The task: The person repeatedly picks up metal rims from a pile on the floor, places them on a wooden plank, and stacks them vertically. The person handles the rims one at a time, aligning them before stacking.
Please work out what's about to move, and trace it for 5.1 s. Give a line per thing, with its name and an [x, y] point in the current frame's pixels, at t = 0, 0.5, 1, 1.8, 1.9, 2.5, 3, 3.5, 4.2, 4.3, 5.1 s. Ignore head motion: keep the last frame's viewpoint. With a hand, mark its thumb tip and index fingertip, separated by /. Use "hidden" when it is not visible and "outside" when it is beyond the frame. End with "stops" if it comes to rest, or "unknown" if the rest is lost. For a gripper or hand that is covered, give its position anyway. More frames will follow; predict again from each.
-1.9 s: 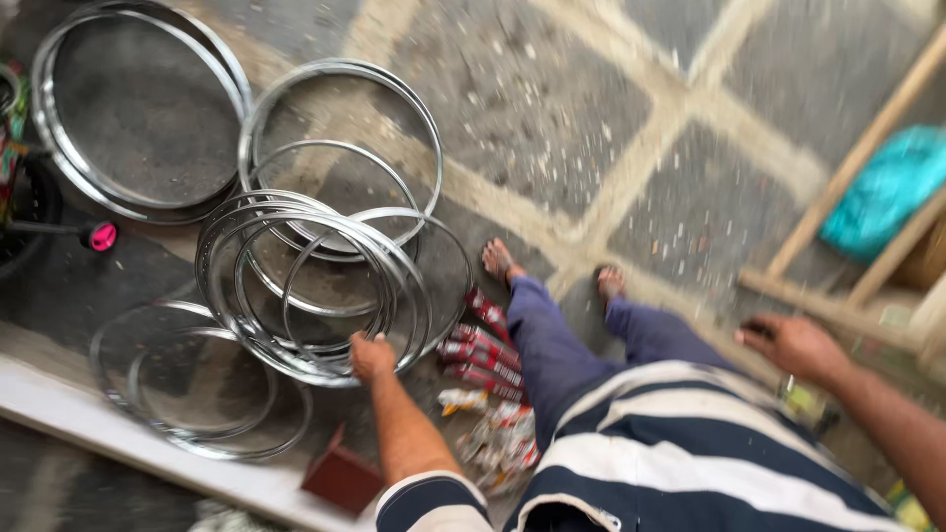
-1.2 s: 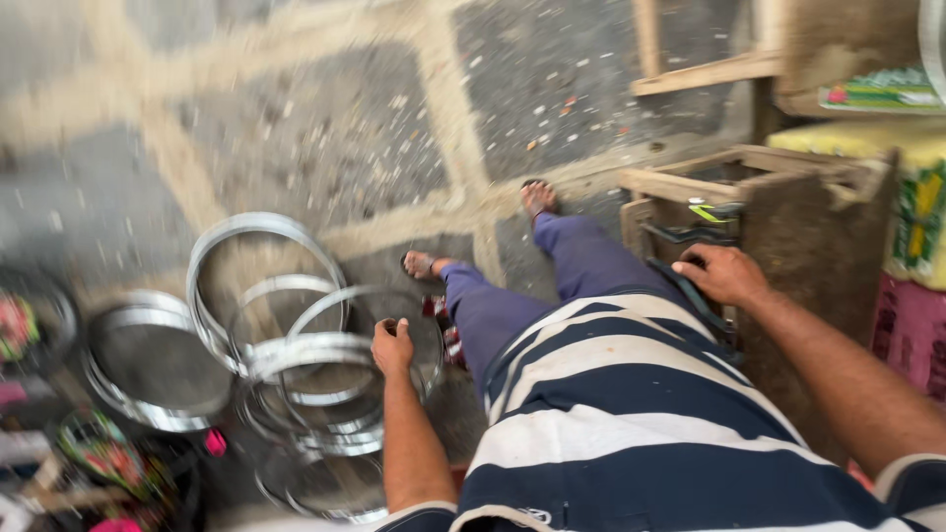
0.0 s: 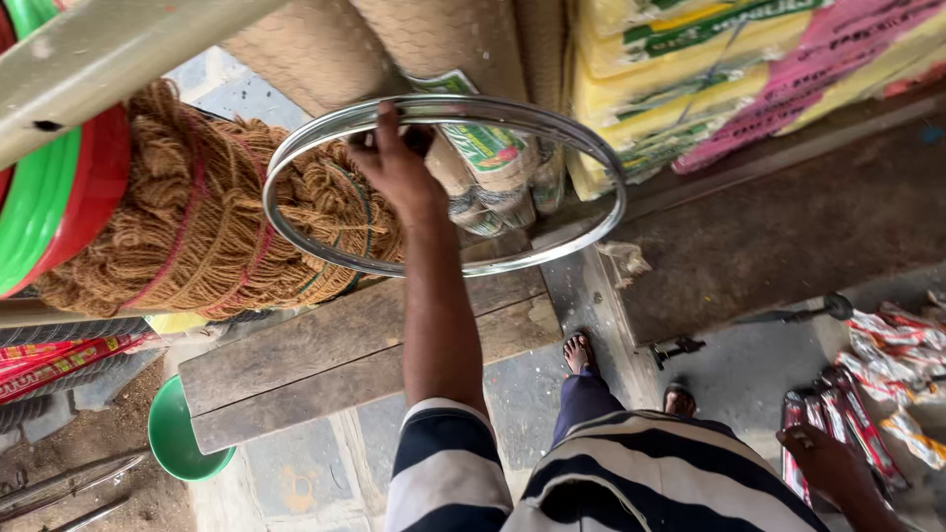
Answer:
small bundle of chrome rims: [443, 186] [465, 276] [639, 373] outside outside outside outside outside outside outside outside
left hand: [379, 113]/[358, 113] [400, 268]/[428, 254] [706, 322]/[734, 329] outside outside outside outside outside outside outside outside
right hand: [771, 430]/[778, 430] [762, 521]/[765, 519] outside outside outside [818, 496]/[829, 492] [883, 450]/[872, 475] [862, 458]/[869, 468] [902, 455]/[895, 463] outside [936, 454]/[930, 448]

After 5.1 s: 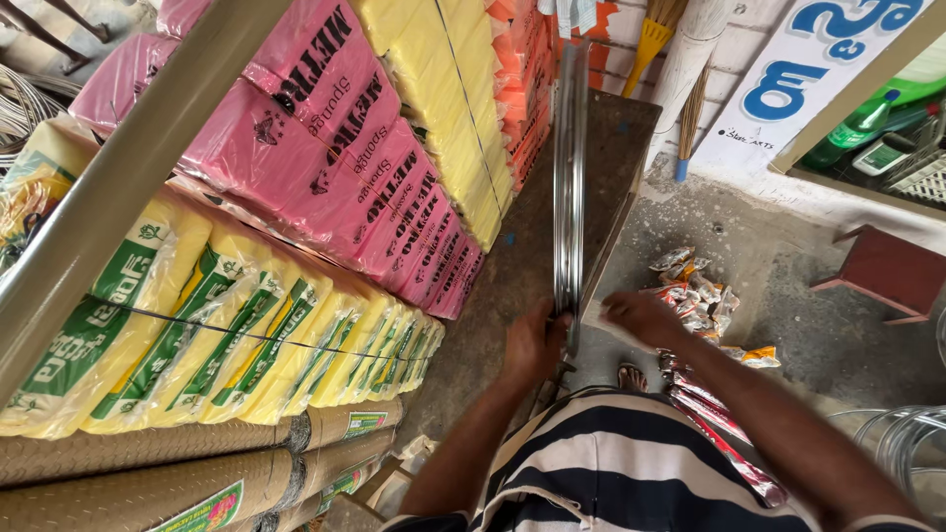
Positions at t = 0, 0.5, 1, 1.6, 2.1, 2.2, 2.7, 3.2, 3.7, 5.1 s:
small bundle of chrome rims: [571, 192] [583, 179] [585, 181] [661, 199] [616, 260] [605, 260] [600, 251] [605, 258] [601, 258] [623, 260]
left hand: [568, 318]/[564, 310] [582, 331]/[571, 331] [594, 339]/[584, 337] [526, 313]/[518, 303] [497, 228]/[484, 231] [488, 220]/[482, 231] [484, 219]/[479, 236] [486, 228]/[483, 244] [495, 210]/[488, 223] [555, 250]/[542, 241]
right hand: [600, 315]/[603, 307] [641, 217]/[628, 218] [570, 212]/[607, 168] [774, 217]/[770, 196] [731, 305]/[729, 301] [721, 305]/[719, 301] [713, 268]/[720, 286] [711, 274]/[724, 295] [715, 282]/[728, 297] [739, 270]/[749, 284]

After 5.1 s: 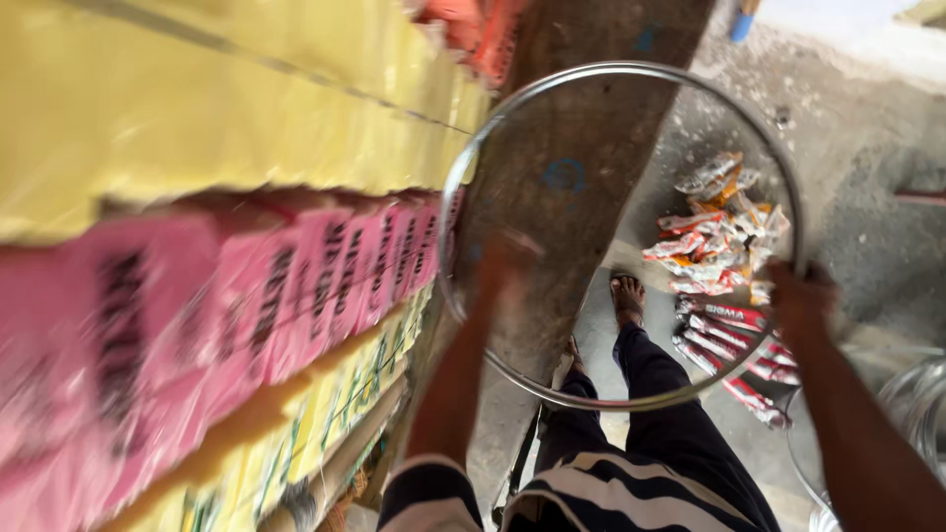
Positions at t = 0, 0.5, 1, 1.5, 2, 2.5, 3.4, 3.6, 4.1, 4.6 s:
small bundle of chrome rims: [621, 236] [624, 283] [556, 338] [560, 333] [565, 354] [558, 412] [672, 263] [649, 275] [585, 241] [576, 246]
left hand: [534, 250]/[517, 230] [638, 519]/[624, 454] [606, 485]/[599, 476] [605, 465]/[596, 440] [573, 468]/[604, 445] [590, 496]/[583, 465] [503, 329]/[497, 314] [473, 283]/[452, 272] [430, 210]/[431, 215] [428, 222]/[432, 232]
right hand: [771, 261]/[781, 276] [841, 277]/[788, 256] [562, 465]/[564, 443] [565, 465]/[576, 440] [586, 466]/[604, 450] [619, 478]/[609, 430] [904, 289]/[895, 272] [859, 298]/[839, 295] [747, 261]/[745, 269] [719, 242]/[726, 261]

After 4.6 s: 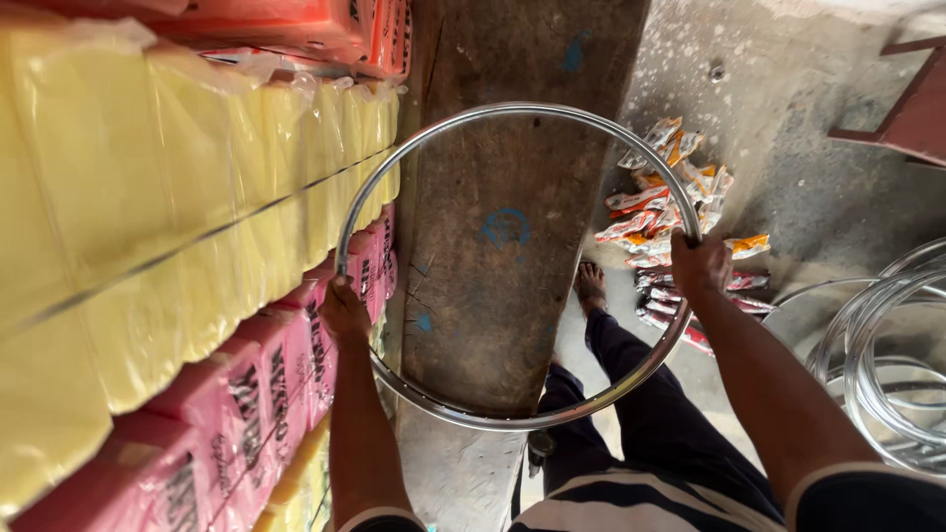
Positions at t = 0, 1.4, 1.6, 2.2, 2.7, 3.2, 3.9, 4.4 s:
small bundle of chrome rims: [517, 266] [521, 264] [524, 251] [655, 385] [559, 483] outside outside outside
left hand: [338, 275]/[349, 277] [341, 237]/[347, 244] [345, 221]/[339, 224] outside outside outside outside outside
right hand: [675, 231]/[683, 248] [663, 239]/[678, 263] [668, 239]/[684, 264] [901, 413]/[879, 417] [600, 479]/[576, 461] outside/[579, 528] outside outside

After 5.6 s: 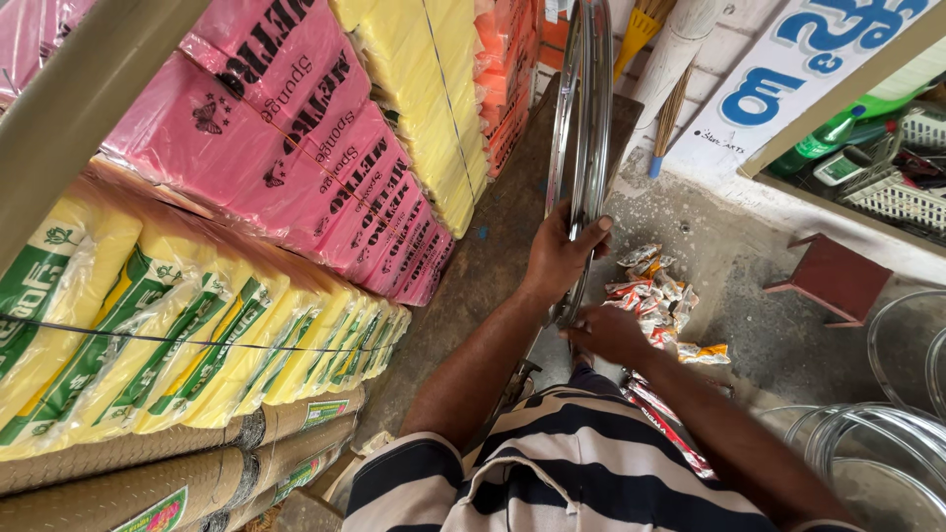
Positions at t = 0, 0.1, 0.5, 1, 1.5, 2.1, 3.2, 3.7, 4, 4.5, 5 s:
left hand: [607, 221]/[597, 219] [604, 220]/[594, 216] [604, 219]/[598, 217] [607, 228]/[601, 220] [574, 217]/[599, 230] [580, 241]/[587, 233] [582, 247]/[574, 227] [591, 250]/[584, 241] [586, 237]/[580, 236] [585, 243]/[580, 236] [586, 264]/[587, 249]
right hand: [560, 335]/[567, 326] [558, 330]/[572, 334] [561, 330]/[558, 303] [563, 322]/[571, 313] [571, 299]/[579, 303] [567, 307]/[579, 306] [582, 289]/[592, 293] [580, 291]/[586, 299] [560, 320]/[567, 317] [571, 316]/[574, 310] [597, 266]/[605, 273]

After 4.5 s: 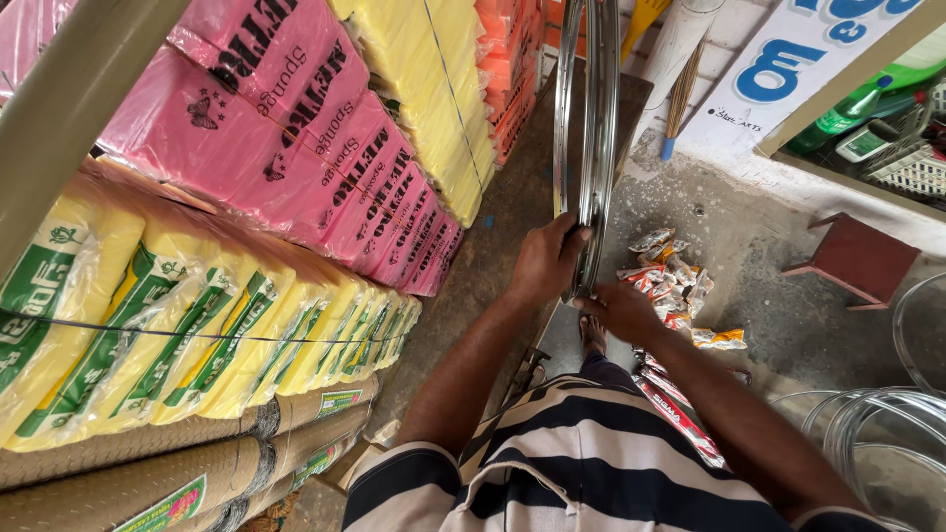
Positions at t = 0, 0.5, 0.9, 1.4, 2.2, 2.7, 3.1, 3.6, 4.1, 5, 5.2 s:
small bundle of chrome rims: [585, 140] [592, 142] [584, 131] [590, 129] [624, 222] [569, 229] [562, 227] [557, 234] [559, 227] [564, 243] [593, 234]
left hand: [588, 230]/[583, 222] [590, 251]/[590, 235] [582, 269]/[579, 254] [577, 276]/[577, 259] [489, 234]/[481, 225] [449, 195]/[445, 206] [450, 192]/[445, 208] [443, 199]/[445, 210] [443, 205]/[439, 221] [442, 226]/[437, 238] [469, 232]/[443, 217]
right hand: [576, 304]/[579, 297] [601, 252]/[610, 259] [620, 214]/[614, 230] [616, 101]/[621, 92] [763, 251]/[744, 258] [691, 265]/[685, 275] [668, 241]/[674, 261] [664, 254]/[674, 272] [666, 252]/[677, 266] [669, 260]/[677, 279] [704, 244]/[708, 250]

